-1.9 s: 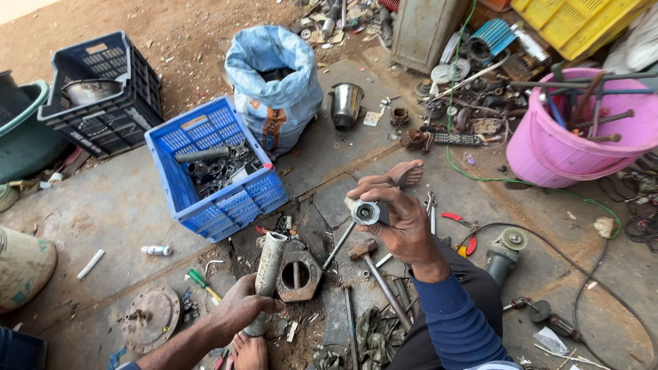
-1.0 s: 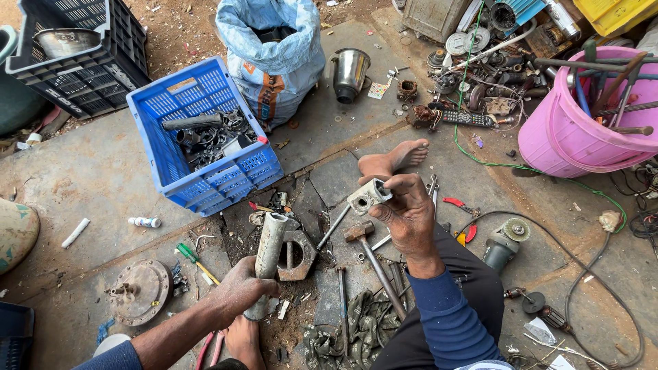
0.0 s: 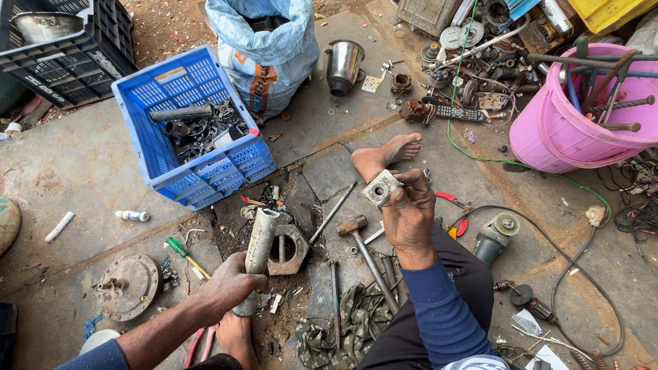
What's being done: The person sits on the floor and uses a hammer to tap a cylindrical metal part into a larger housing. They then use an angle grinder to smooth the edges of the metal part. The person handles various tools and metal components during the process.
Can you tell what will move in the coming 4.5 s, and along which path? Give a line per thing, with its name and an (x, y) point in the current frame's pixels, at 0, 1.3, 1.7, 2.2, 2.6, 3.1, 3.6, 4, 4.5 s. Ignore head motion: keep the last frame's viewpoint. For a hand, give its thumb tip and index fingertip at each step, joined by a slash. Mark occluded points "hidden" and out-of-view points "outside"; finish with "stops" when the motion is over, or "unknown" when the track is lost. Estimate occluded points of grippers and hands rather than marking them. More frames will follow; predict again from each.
long pale metal tube: (256, 258) (253, 263) (254, 264) (259, 275) (271, 307) (321, 339) (320, 343) stops
short cylindrical metal part: (382, 188) (388, 183) (384, 184) (355, 197) (336, 222) (299, 260) (288, 265) (287, 268) (287, 272)
left hand: (268, 287)/(266, 277) (263, 293)/(260, 281) (263, 294)/(262, 284) (265, 300)/(261, 289) (266, 328)/(253, 317) (303, 355)/(305, 329) (317, 348)/(305, 334) (289, 303)/(281, 301) (279, 291)/(272, 290)
right hand: (400, 193)/(400, 182) (410, 177)/(387, 176) (405, 180)/(387, 177) (345, 211)/(371, 185) (327, 236)/(334, 210) (298, 272)/(293, 254) (292, 276)/(283, 261) (286, 279)/(285, 261) (285, 283)/(285, 264)

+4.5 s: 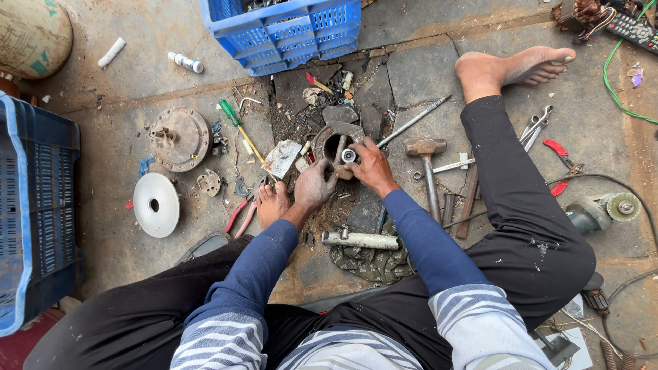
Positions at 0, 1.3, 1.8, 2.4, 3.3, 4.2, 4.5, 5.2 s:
left hand: (337, 175)/(329, 171) (340, 174)/(338, 155) (340, 165)/(339, 148) (337, 164)/(336, 149) (342, 166)/(332, 154) (351, 168)/(346, 148) stops
right hand: (344, 167)/(349, 147) (341, 168)/(347, 149) (355, 161)/(352, 152) (345, 165)/(348, 150) (349, 164)/(348, 152) (362, 161)/(362, 150) (359, 165)/(359, 153) (358, 165)/(357, 151)

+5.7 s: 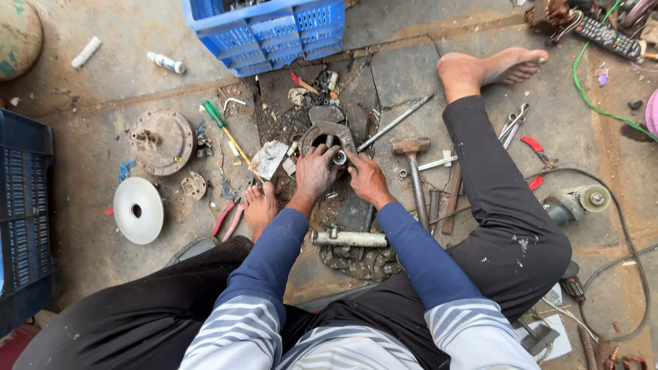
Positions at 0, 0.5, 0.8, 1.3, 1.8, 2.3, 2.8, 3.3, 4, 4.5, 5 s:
left hand: (342, 168)/(337, 147) (345, 169)/(342, 147) (342, 166)/(333, 148) (342, 171)/(338, 151) (337, 173)/(335, 148) (319, 173)/(315, 168) (358, 201)/(347, 203) (257, 175)/(249, 179) (356, 121)/(351, 112) (352, 125)/(349, 123) (348, 125)/(342, 114)
right hand: (350, 169)/(346, 148) (352, 169)/(349, 151) (349, 169)/(346, 150) (348, 175)/(347, 157) (365, 160)/(367, 142) (435, 162)/(429, 146) (409, 191)/(402, 173) (406, 191)/(421, 188) (393, 178)/(395, 167) stops

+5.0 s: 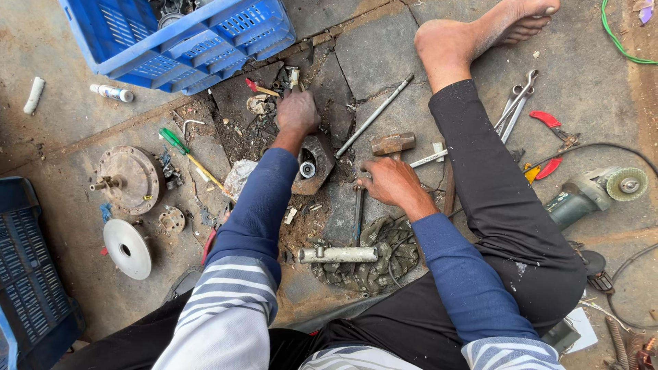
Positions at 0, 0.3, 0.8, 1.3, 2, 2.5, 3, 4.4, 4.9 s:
rusty hammer with metal handle: (396, 153) (396, 153) (396, 153) (396, 153) (408, 173) (408, 170) (397, 173) (353, 189) (354, 185)
left hand: (311, 118)/(304, 105) (316, 116)/(306, 104) (322, 114)/(304, 101) (294, 153)/(292, 144) (305, 180)/(300, 172) (305, 184)/(301, 175) (309, 185)/(305, 178) stops
right hand: (358, 183)/(366, 170) (359, 185)/(365, 170) (360, 185)/(366, 171) (360, 184)/(364, 167) (376, 198)/(384, 179) (390, 202)/(410, 194) (379, 205)/(389, 199) (349, 224)/(331, 205) (354, 220)/(333, 199)

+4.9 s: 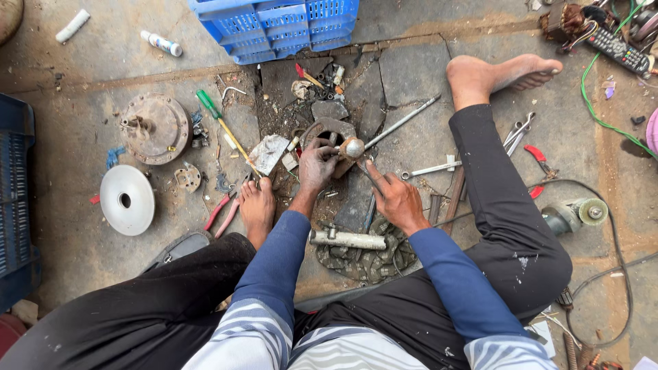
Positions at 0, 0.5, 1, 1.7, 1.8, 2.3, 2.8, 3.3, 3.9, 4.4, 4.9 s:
rusty hammer with metal handle: (366, 170) (365, 170) (371, 167) (378, 164) (376, 163) (381, 162) (372, 166) (362, 172) stops
left hand: (337, 156)/(336, 148) (338, 156)/(335, 146) (343, 160)/(340, 145) (339, 163)/(353, 155) (342, 165)/(344, 163) (332, 151)/(330, 144) (334, 155)/(335, 147) stops
right hand: (375, 188)/(367, 160) (368, 187)/(365, 161) (371, 183)/(373, 155) (378, 181)/(379, 150) (377, 182)/(378, 151) (377, 181)/(385, 149) (372, 184)/(376, 155) (367, 190)/(362, 162) (368, 189)/(366, 163) (369, 189)/(366, 162) (368, 190)/(362, 165)

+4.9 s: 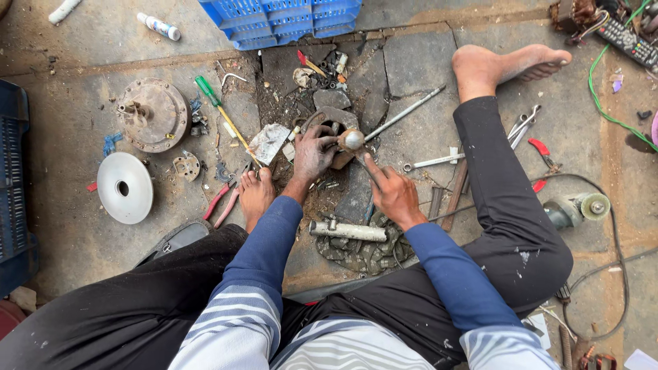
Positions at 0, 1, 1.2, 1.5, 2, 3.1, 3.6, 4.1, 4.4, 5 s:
short cylindrical metal part: hidden (339, 143) (341, 139) (340, 145) (340, 145) hidden (342, 143) (333, 125) stops
rusty hammer with metal handle: (365, 164) (368, 160) (372, 160) (365, 164) (366, 167) (369, 167) (383, 158) (387, 153) (400, 162) (399, 163)
left hand: (337, 149)/(338, 139) (336, 148)/(336, 137) (333, 149)/(334, 130) (313, 144)/(318, 120) (314, 146)/(314, 129) (311, 144)/(313, 122) (342, 158)/(345, 133) (329, 129)/(329, 117) (318, 114)/(326, 109) (332, 118)/(331, 106)
right hand: (371, 180)/(365, 154) (373, 179)/(371, 151) (373, 178)/(375, 152) (377, 176)/(366, 151) (374, 182)/(366, 155) (374, 181)/(367, 159) (382, 176)/(388, 145) (382, 171)/(393, 140) (387, 171)/(408, 143) (386, 173)/(406, 145)

